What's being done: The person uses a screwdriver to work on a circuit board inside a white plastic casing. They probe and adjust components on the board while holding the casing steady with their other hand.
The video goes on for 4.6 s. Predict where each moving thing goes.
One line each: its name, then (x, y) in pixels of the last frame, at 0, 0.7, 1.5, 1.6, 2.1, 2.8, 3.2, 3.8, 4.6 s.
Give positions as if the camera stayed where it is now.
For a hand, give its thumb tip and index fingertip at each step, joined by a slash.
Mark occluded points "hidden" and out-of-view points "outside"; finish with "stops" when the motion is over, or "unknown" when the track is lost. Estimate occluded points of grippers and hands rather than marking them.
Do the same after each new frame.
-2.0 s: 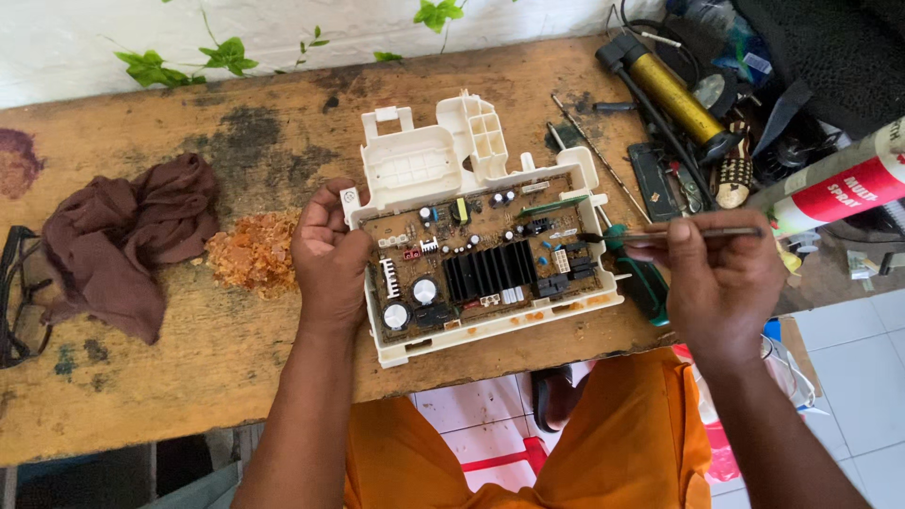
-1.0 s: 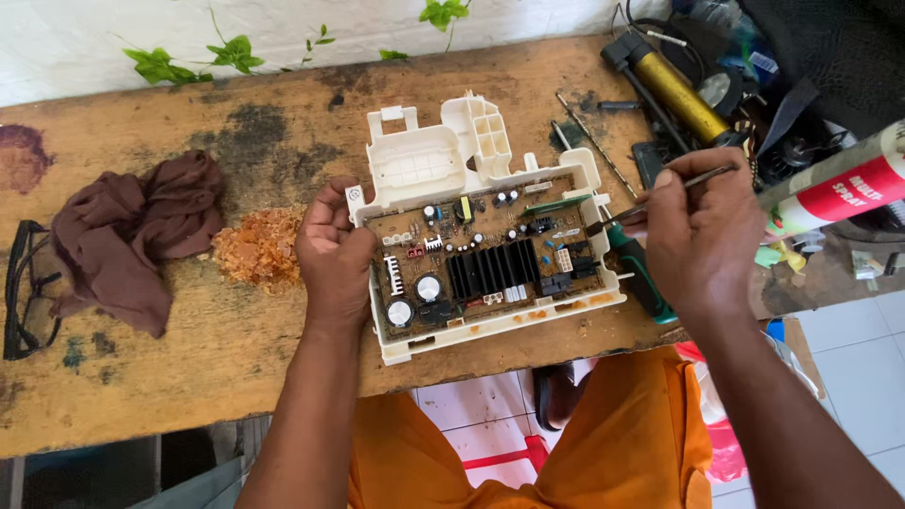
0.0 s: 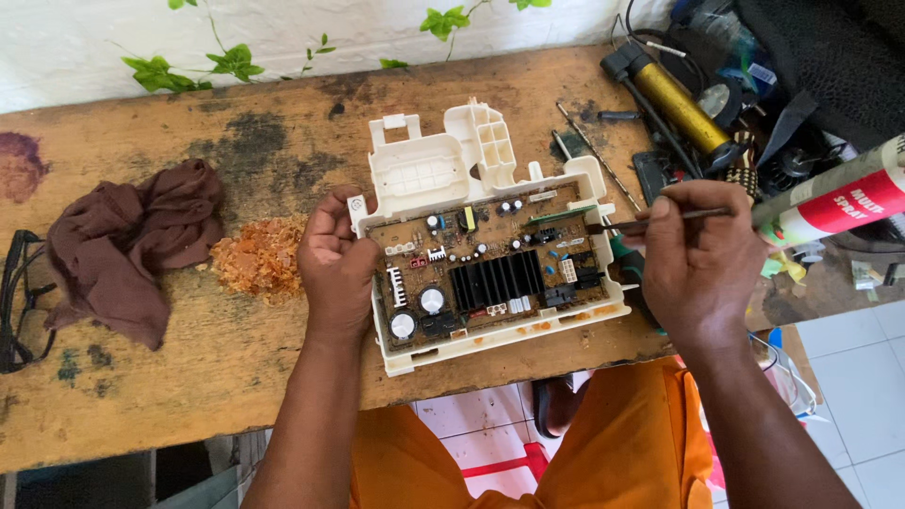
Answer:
thin metal hand tool: (659, 221) (662, 223) (658, 233) (648, 243) (619, 263) (658, 219) (658, 196) (634, 199) (648, 202)
right hand: (663, 202)/(671, 199) (676, 200)/(680, 204) (669, 217)/(668, 219) (655, 227)/(656, 230) (608, 254)/(597, 246) (657, 209)/(655, 203) (657, 182)/(656, 181) (642, 186)/(637, 178) (654, 188)/(653, 189)

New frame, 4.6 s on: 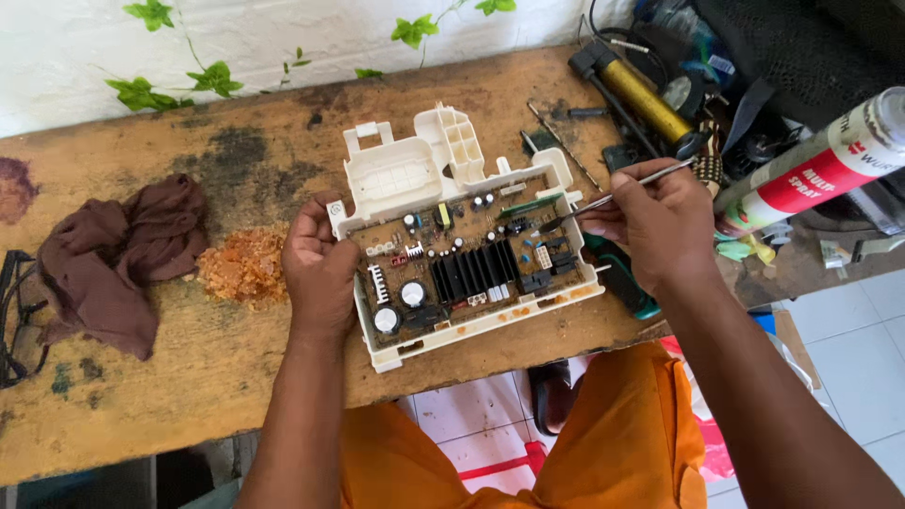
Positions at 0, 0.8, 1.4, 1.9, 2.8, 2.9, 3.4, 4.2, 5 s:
thin metal hand tool: (618, 192) (612, 216) (593, 238) (583, 234) (607, 226) (608, 224) (579, 227) (617, 220) (659, 262)
right hand: (622, 178)/(622, 179) (603, 208)/(598, 206) (583, 234)/(575, 233) (581, 224)/(578, 226) (606, 215)/(607, 215) (603, 213)/(604, 214) (566, 218)/(564, 219) (605, 216)/(603, 214) (649, 249)/(646, 244)

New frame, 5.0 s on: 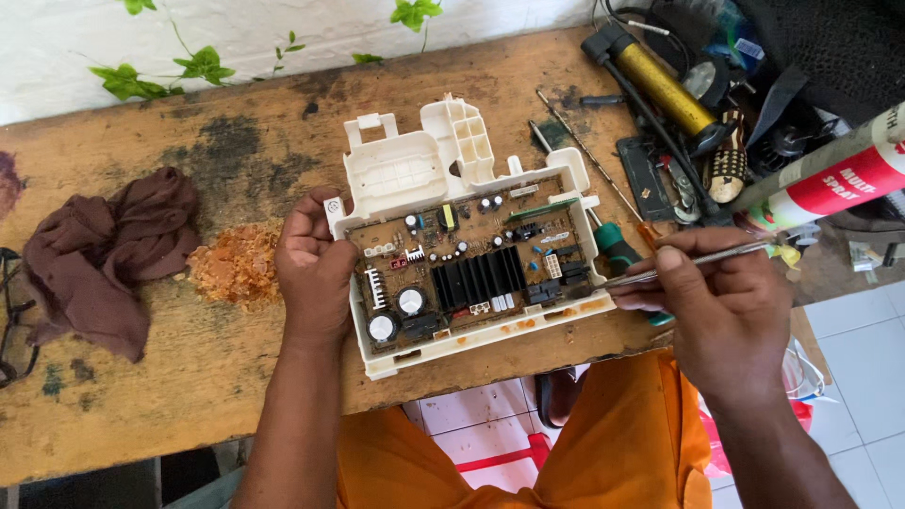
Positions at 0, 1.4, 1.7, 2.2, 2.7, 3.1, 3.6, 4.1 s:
thin metal hand tool: (673, 267) (734, 290) (682, 318) (615, 355) (699, 295) (659, 305) (661, 302) (606, 325)
right hand: (663, 253)/(660, 247) (704, 275)/(695, 258) (618, 316)/(597, 286) (591, 327)/(566, 296) (741, 278)/(686, 287) (696, 292)/(659, 297) (676, 288)/(643, 300) (596, 322)/(578, 314)

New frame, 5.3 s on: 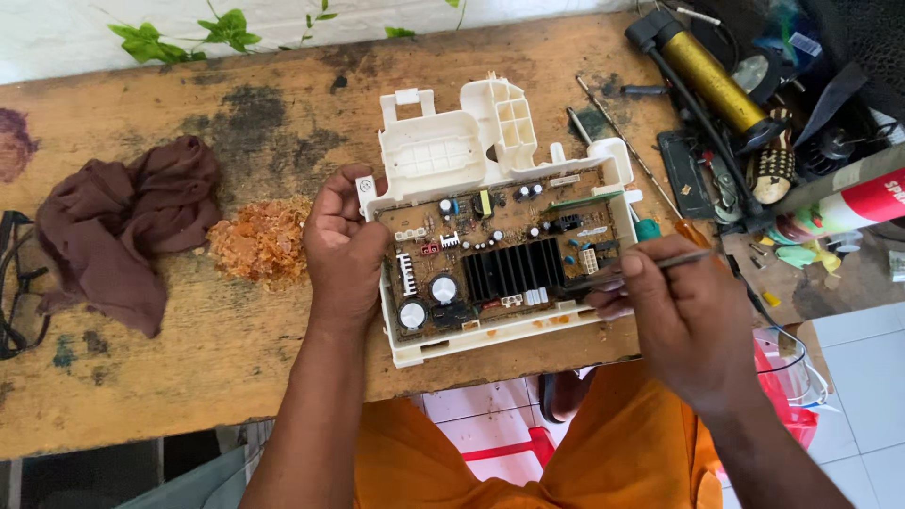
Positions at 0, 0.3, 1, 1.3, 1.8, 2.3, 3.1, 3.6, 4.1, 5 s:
thin metal hand tool: (636, 271) (643, 269) (584, 279) (574, 322) (565, 286) (588, 302) (590, 305) (559, 326) (611, 303) (606, 306)
right hand: (629, 251)/(596, 290) (637, 254)/(610, 277) (566, 276)/(544, 296) (561, 320)/(542, 307) (563, 281)/(541, 294) (576, 299)/(549, 307) (593, 294)/(569, 304) (565, 330)/(545, 323) (603, 303)/(570, 305) (601, 305)/(581, 314)

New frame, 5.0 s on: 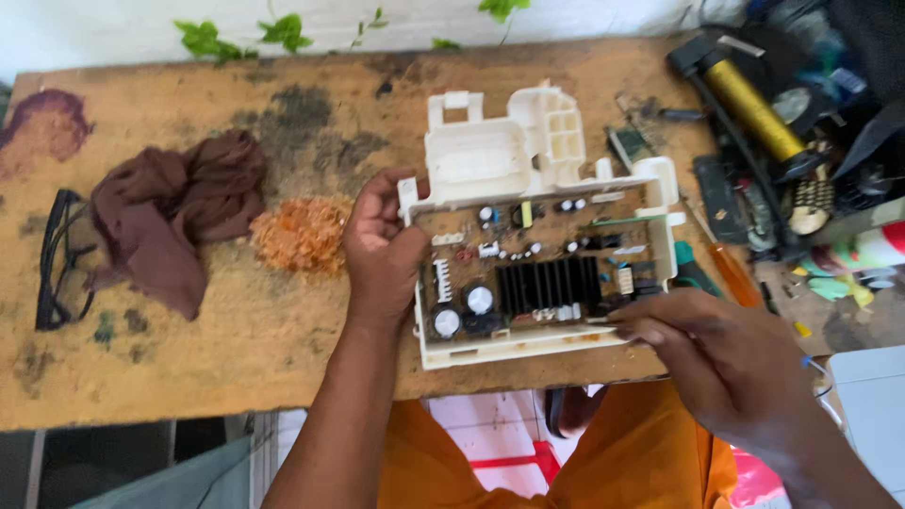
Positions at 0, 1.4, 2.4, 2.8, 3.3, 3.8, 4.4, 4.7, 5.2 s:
thin metal hand tool: (643, 327) (654, 291) (629, 225) (653, 210) (658, 215) (645, 217) (613, 192) (612, 161) (646, 163)
right hand: (640, 325)/(616, 333) (634, 282)/(631, 311) (633, 213)/(621, 236) (642, 196)/(635, 225) (651, 200)/(641, 229) (630, 209)/(634, 196) (606, 189)/(599, 190) (605, 160)/(598, 171) (645, 143)/(646, 156)

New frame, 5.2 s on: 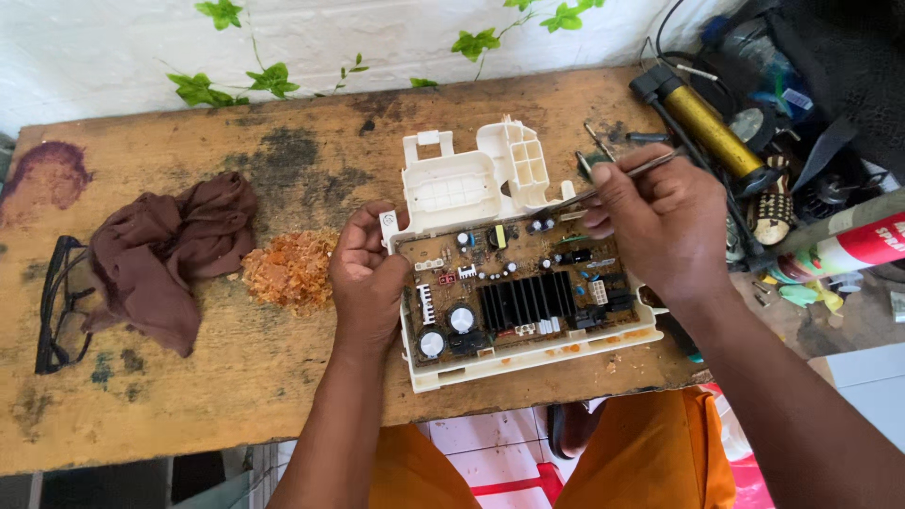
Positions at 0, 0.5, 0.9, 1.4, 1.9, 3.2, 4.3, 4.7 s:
thin metal hand tool: (605, 185) (605, 192) (617, 181) (623, 183) (600, 192) (593, 192) (608, 197) (607, 179)
right hand: (602, 167)/(605, 178) (590, 185)/(588, 214) (609, 174)/(605, 187) (614, 182)/(611, 204) (582, 182)/(597, 202) (570, 181)/(593, 196) (590, 186)/(595, 225) (593, 162)/(602, 187)

